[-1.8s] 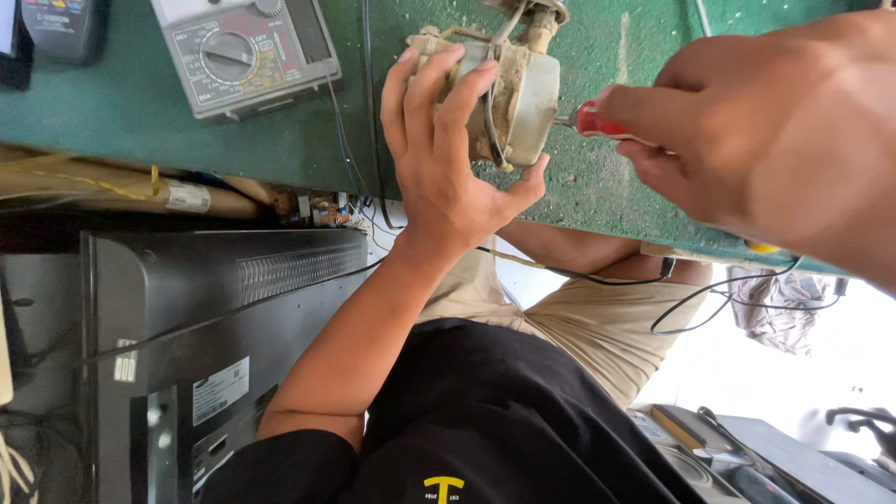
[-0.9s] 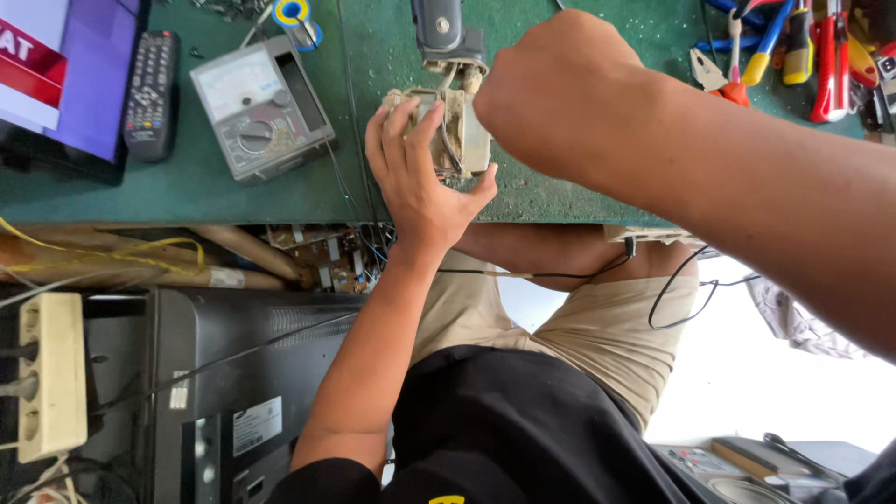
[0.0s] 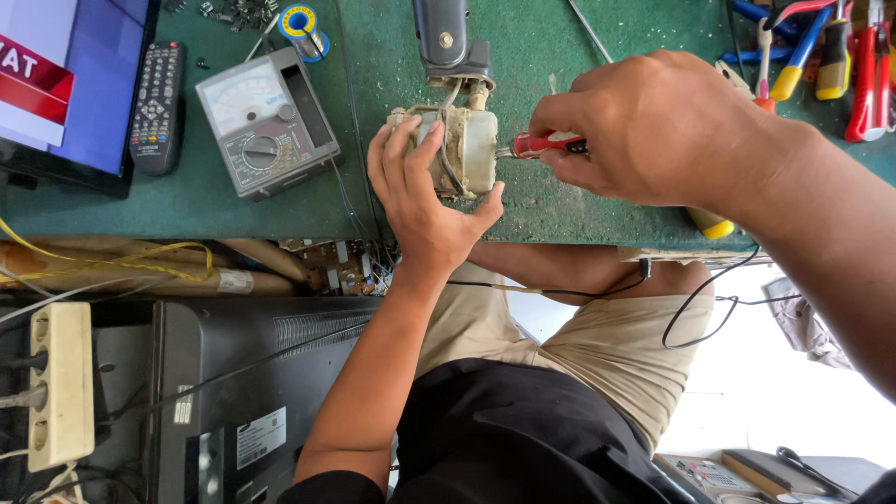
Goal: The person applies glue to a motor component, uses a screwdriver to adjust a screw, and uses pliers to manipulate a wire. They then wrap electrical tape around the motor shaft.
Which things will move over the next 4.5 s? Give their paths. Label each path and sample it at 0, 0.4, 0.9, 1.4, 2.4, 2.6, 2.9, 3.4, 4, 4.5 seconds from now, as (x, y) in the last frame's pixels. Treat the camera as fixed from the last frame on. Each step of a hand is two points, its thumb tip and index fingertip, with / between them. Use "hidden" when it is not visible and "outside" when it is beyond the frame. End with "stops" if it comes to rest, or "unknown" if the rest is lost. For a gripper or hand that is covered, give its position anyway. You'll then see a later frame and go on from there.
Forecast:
stars-and-stripes stubby screwdriver: (543, 144) (535, 145) (552, 165) (754, 114) (688, 148) stops
dusty fan motor: (455, 151) (457, 151) (457, 153) (463, 143) (463, 151) (468, 150) (485, 146) (484, 142) (462, 147) (467, 142)
small red-handled cutting pliers: (804, 13) (804, 13) (804, 13) (804, 13) (804, 13) (804, 13) (804, 13) (804, 13) outside outside
left hand: (499, 176)/(440, 135) (498, 173)/(443, 134) (498, 173)/(443, 134) (498, 170)/(445, 129) (508, 186)/(451, 136) (509, 179)/(446, 130) (517, 175)/(458, 123) (512, 174)/(454, 124) (486, 179)/(432, 127) (497, 180)/(435, 127)
right hand: (553, 157)/(552, 132) (544, 159)/(542, 139) (575, 155)/(581, 154) (746, 130)/(764, 106) (531, 170)/(535, 153) (577, 163)/(579, 147) (638, 158)/(642, 123) (845, 157)/(844, 148) (804, 26)/(816, 40) outside

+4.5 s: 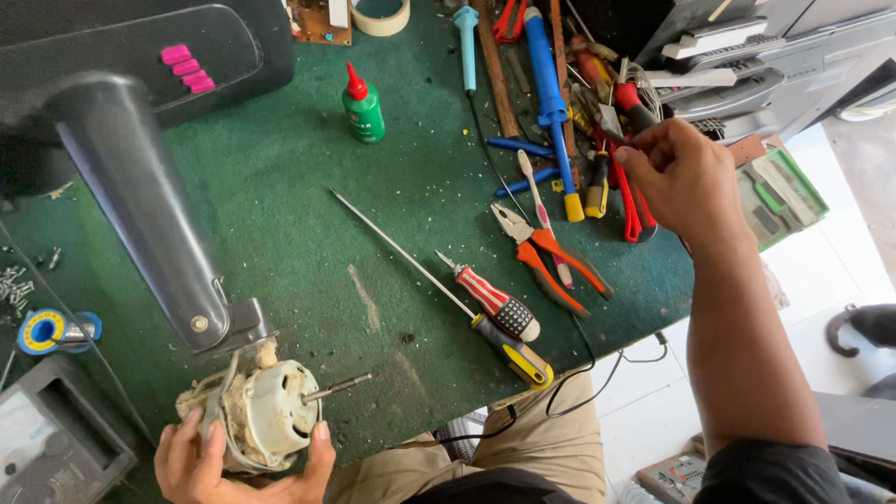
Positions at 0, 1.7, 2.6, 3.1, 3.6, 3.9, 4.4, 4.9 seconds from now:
dusty fan motor: (263, 413) (230, 410) (265, 419) (264, 417) (266, 419) (270, 415) (267, 419) (258, 422)
red utility knife: (633, 203) (725, 139) (633, 192) stops
long screwdriver with red and black handle: (634, 106) (634, 106) (635, 111) (689, 97) (661, 123) (631, 147) stops
small red-handled cutting pliers: (610, 129) (566, 195) (566, 195) (566, 195) (566, 195) (566, 195) (586, 185) (585, 192)
pink and white toothbrush: (542, 214) (542, 214) (542, 214) (542, 214) (542, 214) (542, 214) (542, 214) (538, 161)
left hand: (315, 426)/(213, 429) (177, 440)/(174, 418) (319, 427)/(216, 429) (313, 424)/(212, 429) (317, 428)/(217, 432) (321, 427)/(224, 431) (320, 429)/(221, 431) (315, 428)/(214, 437)
right hand: (623, 153)/(639, 150) (733, 185)/(697, 193) (639, 157)/(664, 126) (718, 113)/(726, 116) (665, 164)/(691, 138) (639, 192)/(645, 174) (621, 187)/(628, 172) (545, 186)/(551, 181)

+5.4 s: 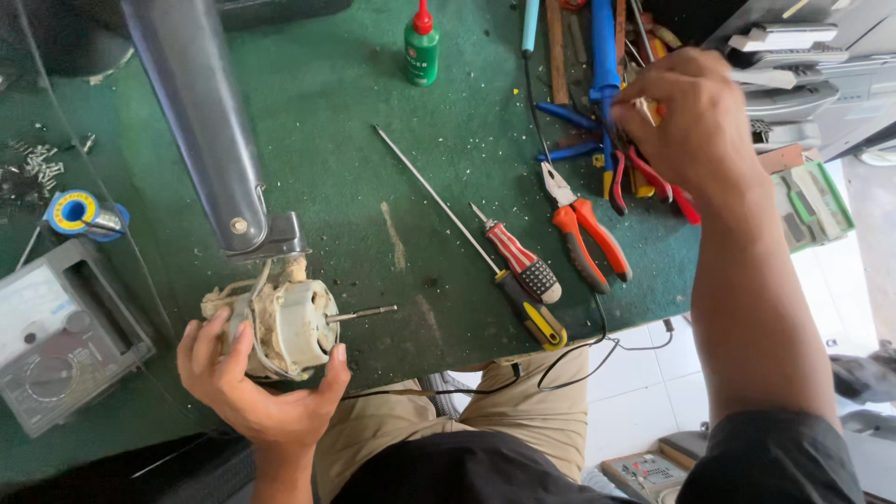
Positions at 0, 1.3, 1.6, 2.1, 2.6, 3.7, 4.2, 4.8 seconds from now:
dusty fan motor: (286, 328) (276, 331) (276, 333) (274, 334) (270, 336) (232, 362) (245, 377) (232, 360)
pink and white toothbrush: (641, 109) hidden hidden (672, 187) stops
small strip of sandpaper: hidden hidden hidden (676, 93) (448, 293) (323, 338) (337, 315) (353, 288)
left hand: (337, 347)/(244, 332) (331, 348)/(236, 337) (331, 350)/(237, 339) (329, 350)/(239, 338) (321, 345)/(238, 334) (285, 369)/(199, 355) (298, 398)/(209, 372) (293, 367)/(190, 354)
right hand: (615, 108)/(621, 99) (561, 149)/(567, 130) (572, 137)/(571, 133) (690, 103)/(691, 76) (448, 279)/(449, 300) (325, 340)/(326, 336) (352, 341)/(357, 329) (340, 327)/(344, 320)

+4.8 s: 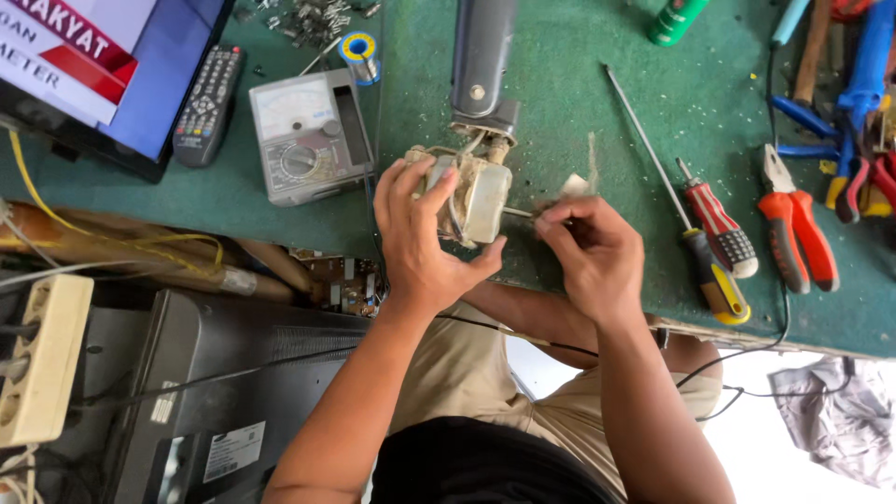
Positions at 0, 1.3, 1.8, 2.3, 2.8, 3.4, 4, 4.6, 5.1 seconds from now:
small strip of sandpaper: (573, 189) (545, 188) (554, 196) (552, 197) (572, 177) (517, 180) (518, 185) (549, 195) (549, 200)
left hand: (503, 232)/(452, 171) (498, 233)/(462, 177) (503, 239)/(488, 189) (506, 238)/(486, 187) (506, 234)/(462, 187) stops
right hand: (540, 223)/(549, 216) (544, 225)/(553, 224) (553, 229)/(568, 222) (548, 230)/(560, 217) (573, 193)/(585, 194) (516, 208)/(521, 209) (517, 210)/(523, 208) (552, 216)/(553, 224) (550, 210)/(553, 236)

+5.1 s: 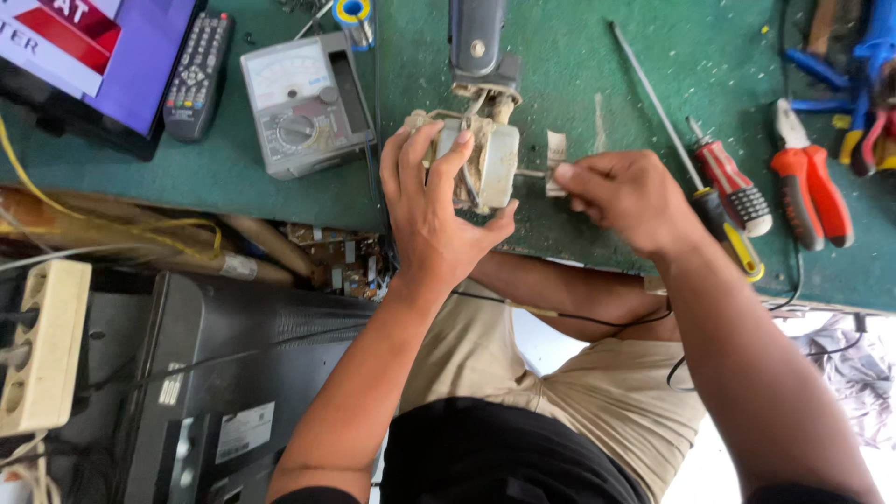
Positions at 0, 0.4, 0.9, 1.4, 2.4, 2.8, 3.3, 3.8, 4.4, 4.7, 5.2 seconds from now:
small strip of sandpaper: (556, 160) (553, 149) (550, 150) (537, 150) (552, 169) (556, 175) (549, 190) (547, 182) (544, 189) (563, 179) (555, 183)
right hand: (558, 170)/(561, 198) (560, 174)/(568, 170) (560, 174)/(573, 163) (542, 173)/(546, 163) (551, 185)/(562, 177) (553, 182)/(561, 173) (549, 187)/(557, 183) (552, 173)/(561, 174) (539, 165)/(539, 209) (558, 187)/(566, 176) (564, 184)/(561, 178)

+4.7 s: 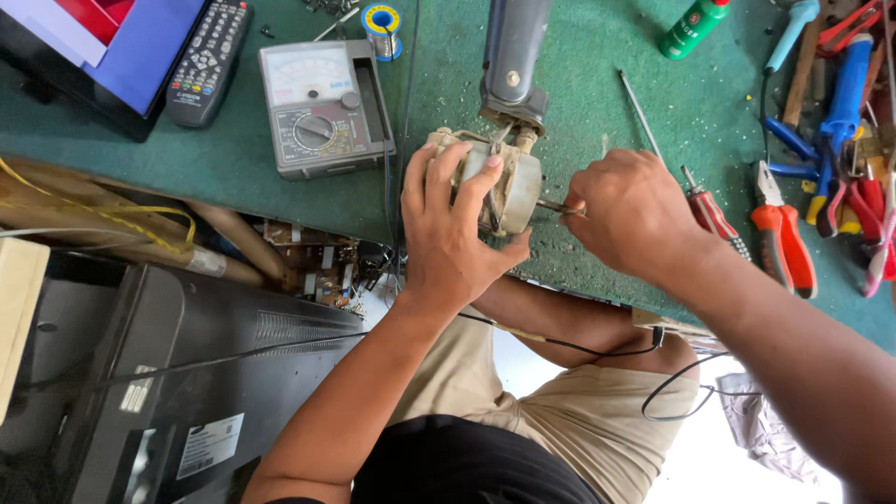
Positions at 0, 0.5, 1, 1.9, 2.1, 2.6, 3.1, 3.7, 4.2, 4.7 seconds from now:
small strip of sandpaper: (574, 211) (569, 215) (573, 212) (557, 213) (563, 212) (564, 210) (550, 211) (549, 208) (546, 210) hidden
right hand: (568, 219)/(576, 209) (577, 217)/(575, 211) (573, 216)/(583, 215) (571, 208)/(577, 218) (570, 210)/(574, 211) (556, 213)/(565, 207) (571, 202)/(579, 221) (567, 199)/(574, 215) (561, 202)/(568, 217) (565, 219)/(569, 224)

